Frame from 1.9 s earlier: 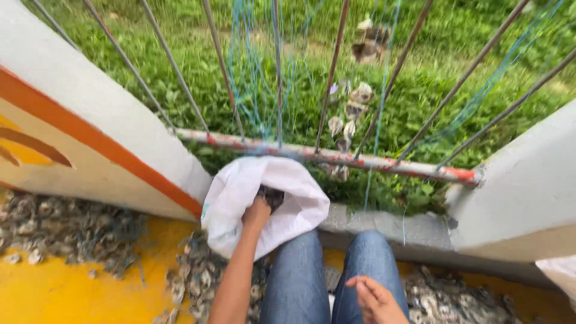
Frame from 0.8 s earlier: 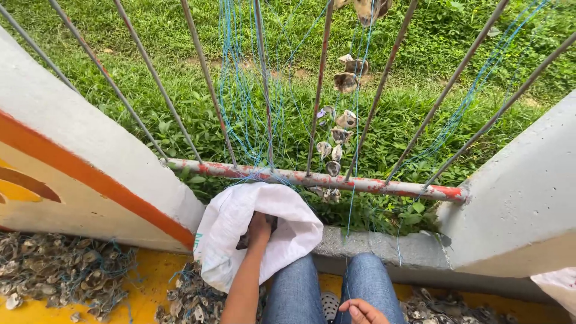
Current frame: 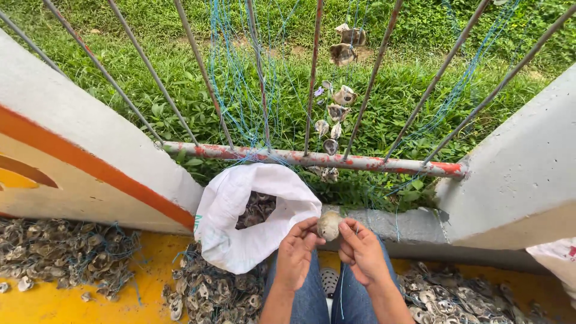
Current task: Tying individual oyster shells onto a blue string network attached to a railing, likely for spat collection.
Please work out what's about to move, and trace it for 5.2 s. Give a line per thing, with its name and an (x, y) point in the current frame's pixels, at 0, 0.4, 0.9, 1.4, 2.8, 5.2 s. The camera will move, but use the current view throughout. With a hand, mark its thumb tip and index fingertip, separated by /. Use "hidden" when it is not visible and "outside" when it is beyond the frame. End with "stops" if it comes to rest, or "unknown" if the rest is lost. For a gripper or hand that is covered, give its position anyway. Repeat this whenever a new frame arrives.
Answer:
round grey-beige oyster shell: (329, 226) (319, 234) (329, 245) (320, 246) (331, 248) (349, 62)
blue string: (405, 184) (436, 168) (536, 163) (496, 161) (500, 171) hidden
left hand: (313, 237)/(317, 222) (322, 235)/(319, 228) (345, 250)/(336, 240) (340, 248)/(327, 240) (320, 249)/(335, 243) (345, 62)/(353, 50)
right hand: (344, 226)/(340, 226) (349, 237)/(344, 230) (426, 228)/(410, 213) (400, 230)/(388, 221) (360, 246)/(358, 240) unknown

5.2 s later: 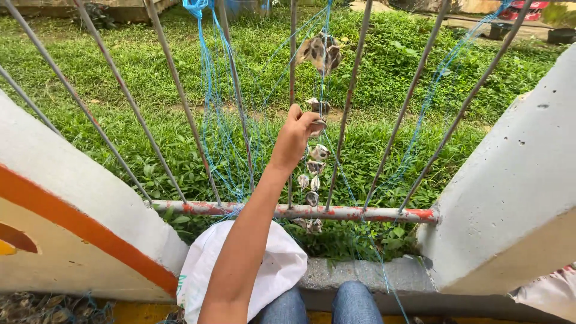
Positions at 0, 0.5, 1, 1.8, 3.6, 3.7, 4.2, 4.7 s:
round grey-beige oyster shell: (317, 126) (316, 121) (315, 120) (313, 122) (315, 120) (315, 120) (325, 111) (325, 111)
blue string: hidden hidden (376, 218) (361, 72) (318, 227) (318, 227) (336, 221) (296, 235)
left hand: (314, 126)/(319, 117) (311, 120)/(316, 112) (309, 119)/(313, 114) (310, 120)/(316, 112) (311, 119)/(318, 112) (310, 118)/(317, 111) (311, 223)/(311, 228) (314, 287)/(317, 304)

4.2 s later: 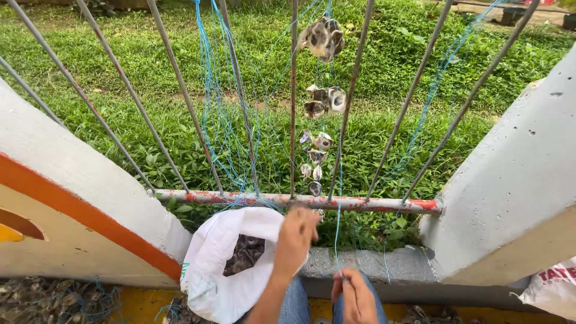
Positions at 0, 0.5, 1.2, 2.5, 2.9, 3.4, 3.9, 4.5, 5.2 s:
round cream oyster shell: hidden hidden hidden (270, 255) (259, 261) (255, 256) stops
white oyster shell with dark inside: hidden hidden hidden hidden hidden hidden hidden (349, 286) (365, 286)
blue string: (338, 216) (297, 230) (308, 257) (310, 263) (310, 258) (307, 253) (298, 247) (363, 218) (353, 228)
left hand: (313, 218)/(313, 223) (316, 282)/(319, 299) (289, 283)/(275, 268) (262, 260)/(264, 254) (255, 257)/(256, 256) (258, 234)/(253, 225) (251, 251)/(248, 252) (335, 284)/(345, 267) (352, 286)/(363, 281)
right hand: (343, 281)/(339, 278) outside/(333, 318) outside outside outside outside outside (383, 292)/(384, 283) (388, 289)/(389, 281)

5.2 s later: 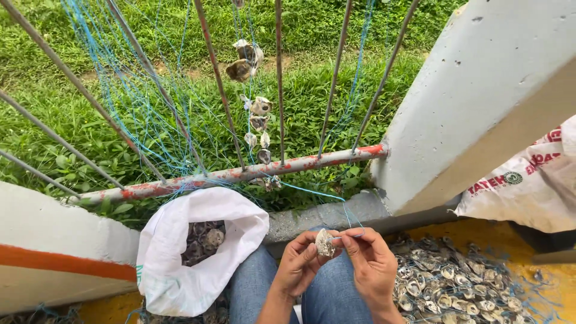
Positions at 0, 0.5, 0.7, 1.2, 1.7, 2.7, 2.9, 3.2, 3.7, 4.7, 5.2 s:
white oyster shell with dark inside: (325, 243) (326, 239) (326, 239) (323, 240) (320, 244) (300, 236) (303, 234) (303, 236) (306, 241) hidden hidden
blue string: (306, 190) (271, 208) (261, 209) (255, 212) (239, 217) (275, 192) (237, 210) (225, 226) (230, 226) (266, 213) (262, 206)
left hand: (313, 246)/(323, 238) (315, 244)/(325, 235) (315, 243)/(325, 235) (312, 245)/(320, 236) (312, 249)/(318, 239) (309, 244)/(291, 223) (309, 242)/(295, 224) (313, 243)/(294, 229) (314, 248)/(298, 234) (206, 228)/(203, 221) (209, 226)/(206, 216)
right hand: (346, 241)/(347, 234) (340, 243)/(344, 233) (339, 243)/(342, 233) (336, 243)/(337, 234) (332, 244)/(334, 237) (328, 234)/(330, 227) (322, 239)/(325, 233) (314, 247)/(316, 243) (311, 246)/(311, 241) (341, 241)/(344, 234) (340, 244)/(342, 237)

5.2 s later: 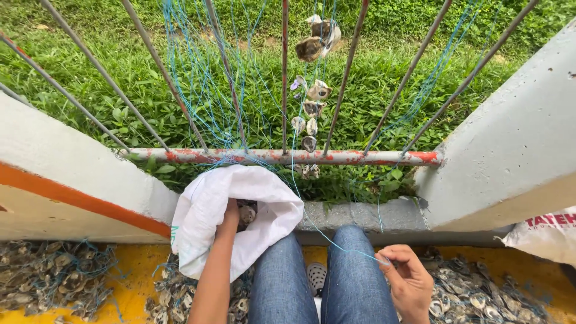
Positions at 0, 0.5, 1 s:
small dark grey oyster shell: hidden (316, 245) (338, 255)
blue string: (301, 202) (297, 193) (285, 205)
left hand: (240, 207)/(238, 196) (308, 253)/(314, 234) (328, 260)/(335, 248)
right hand: (381, 263)/(385, 257) (352, 260)/(355, 255) (353, 259)/(358, 252)

